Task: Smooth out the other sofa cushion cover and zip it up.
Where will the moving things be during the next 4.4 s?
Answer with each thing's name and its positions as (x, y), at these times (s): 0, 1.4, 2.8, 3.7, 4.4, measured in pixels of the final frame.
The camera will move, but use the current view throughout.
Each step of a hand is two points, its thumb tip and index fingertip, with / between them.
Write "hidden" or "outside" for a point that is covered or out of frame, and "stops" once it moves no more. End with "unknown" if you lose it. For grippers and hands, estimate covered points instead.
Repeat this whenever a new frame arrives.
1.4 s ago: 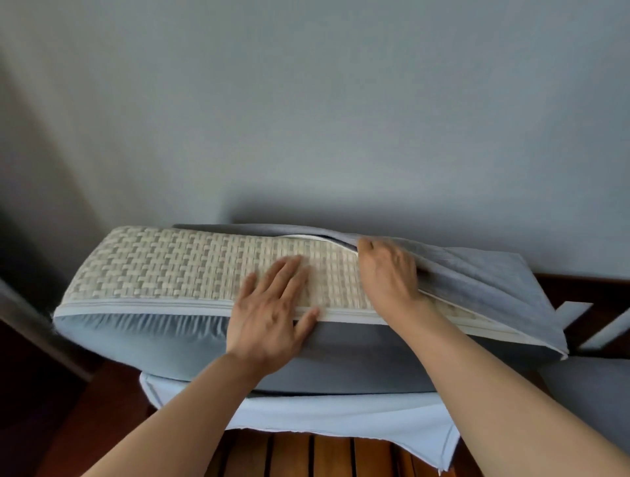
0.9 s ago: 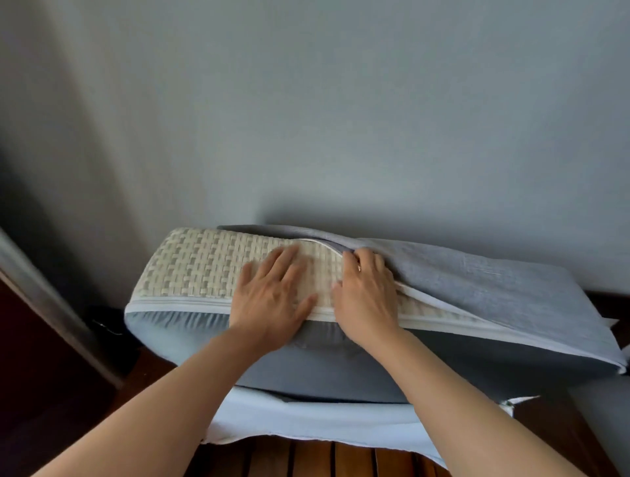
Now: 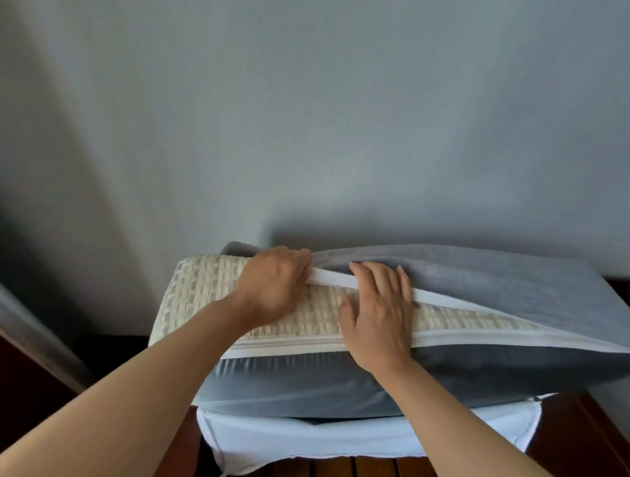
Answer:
sofa cushion with gray zippered cover: (384, 344) (352, 336) (358, 369) (399, 361) (469, 367)
left hand: (313, 262)/(300, 275) (240, 259)/(253, 264) (199, 354)/(197, 346) (458, 376)/(464, 313) (586, 373)/(612, 325)
right hand: (348, 298)/(354, 267) (256, 295)/(274, 259) (305, 361)/(278, 360) (579, 359)/(560, 346) outside

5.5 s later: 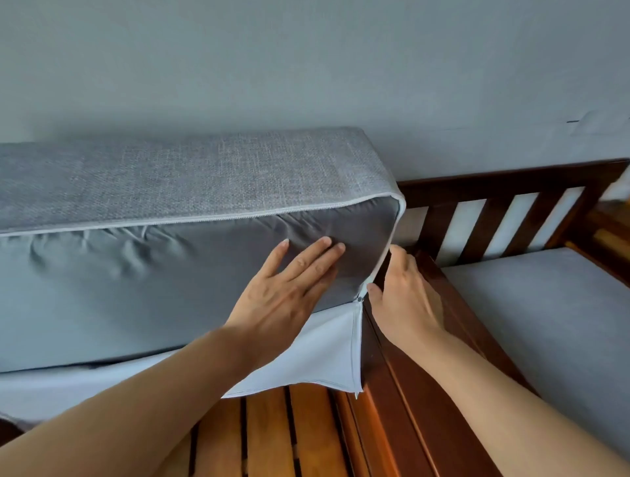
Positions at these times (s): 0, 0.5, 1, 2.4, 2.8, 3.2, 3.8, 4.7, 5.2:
sofa cushion with gray zippered cover: (187, 261) (213, 268) (193, 283) (252, 244) (227, 238) (224, 233) (219, 237) (240, 235) (208, 246)
left hand: (303, 286)/(327, 259) (297, 330)/(321, 291) (341, 339)/(334, 327) (398, 201)/(396, 204) (398, 200)/(393, 201) (399, 200)/(395, 201) (400, 201)/(395, 202) (398, 206)/(384, 210) (319, 229)/(330, 223)
right hand: (369, 278)/(388, 246) (350, 324)/(352, 320) (356, 313)/(338, 314) (382, 297)/(380, 296) (368, 295)/(366, 296) (361, 290)/(360, 289) (365, 292)/(361, 297) (403, 227)/(401, 228) (418, 220)/(412, 215)

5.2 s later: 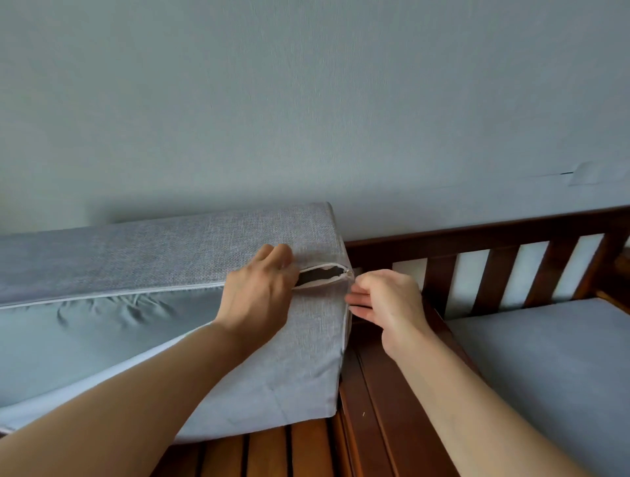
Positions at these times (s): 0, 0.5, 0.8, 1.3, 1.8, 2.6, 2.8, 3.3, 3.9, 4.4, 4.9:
sofa cushion with gray zippered cover: (177, 310) (168, 316) (163, 319) (148, 333) (92, 325) outside outside outside outside outside outside
left hand: (278, 292)/(282, 289) (284, 299)/(279, 292) (281, 298)/(277, 292) (128, 308)/(134, 314) outside outside outside outside outside outside outside
right hand: (362, 285)/(354, 281) (351, 291)/(341, 269) (331, 294)/(313, 272) (261, 306)/(256, 283) (55, 337)/(48, 312) outside outside outside outside outside outside

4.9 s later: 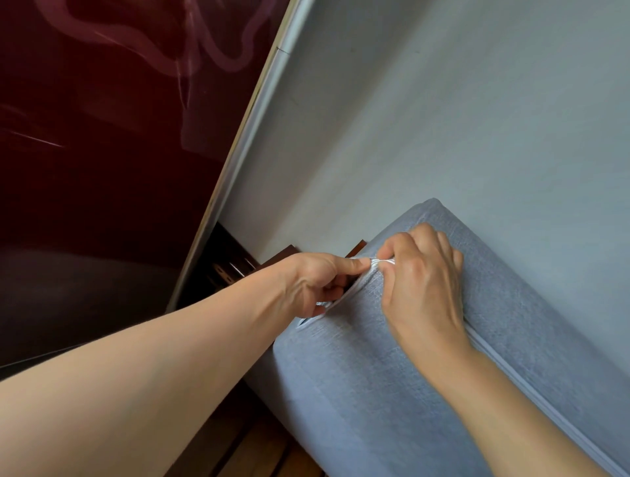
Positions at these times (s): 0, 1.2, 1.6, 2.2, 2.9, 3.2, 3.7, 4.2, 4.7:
sofa cushion with gray zippered cover: (463, 354) (484, 379) (477, 371) (437, 379) (422, 356) (421, 363) (418, 368) (408, 356) (401, 358)
left hand: (374, 267)/(363, 275) (375, 266)/(369, 268) (374, 264)/(363, 265) (370, 261)/(358, 272) (383, 250)/(364, 268) (373, 261)/(356, 286) (349, 280)/(331, 290) (312, 312)/(297, 318) (310, 312)/(294, 311)
right hand: (389, 267)/(386, 259) (397, 274)/(403, 270) (395, 262)/(390, 263) (402, 254)/(394, 256) (394, 243)/(391, 245) (397, 242)/(392, 244) (372, 264)/(371, 264) (343, 311)/(342, 292) (335, 324)/(333, 301)

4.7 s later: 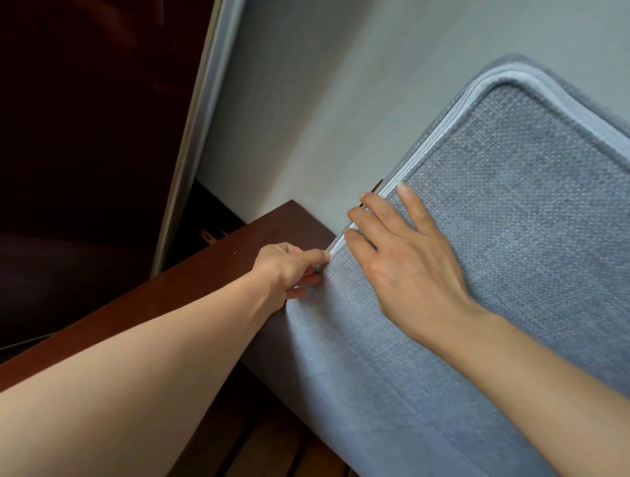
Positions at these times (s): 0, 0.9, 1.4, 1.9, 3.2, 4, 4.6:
sofa cushion with gray zippered cover: (477, 295) outside outside hidden hidden hidden outside
left hand: (332, 256)/(309, 255) (545, 165)/(576, 75) outside outside unknown
right hand: (381, 247)/(368, 228) (597, 271)/outside outside outside unknown

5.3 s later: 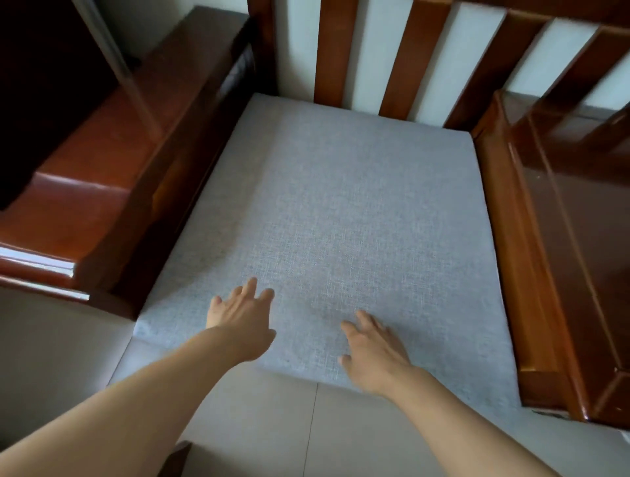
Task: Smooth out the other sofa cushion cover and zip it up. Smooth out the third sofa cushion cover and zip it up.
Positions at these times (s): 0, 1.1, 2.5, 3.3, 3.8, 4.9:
left hand: (275, 324)/(274, 285) (88, 395)/(47, 352) outside outside outside outside
right hand: (340, 348)/(342, 313) (198, 323)/(188, 262) outside outside outside outside

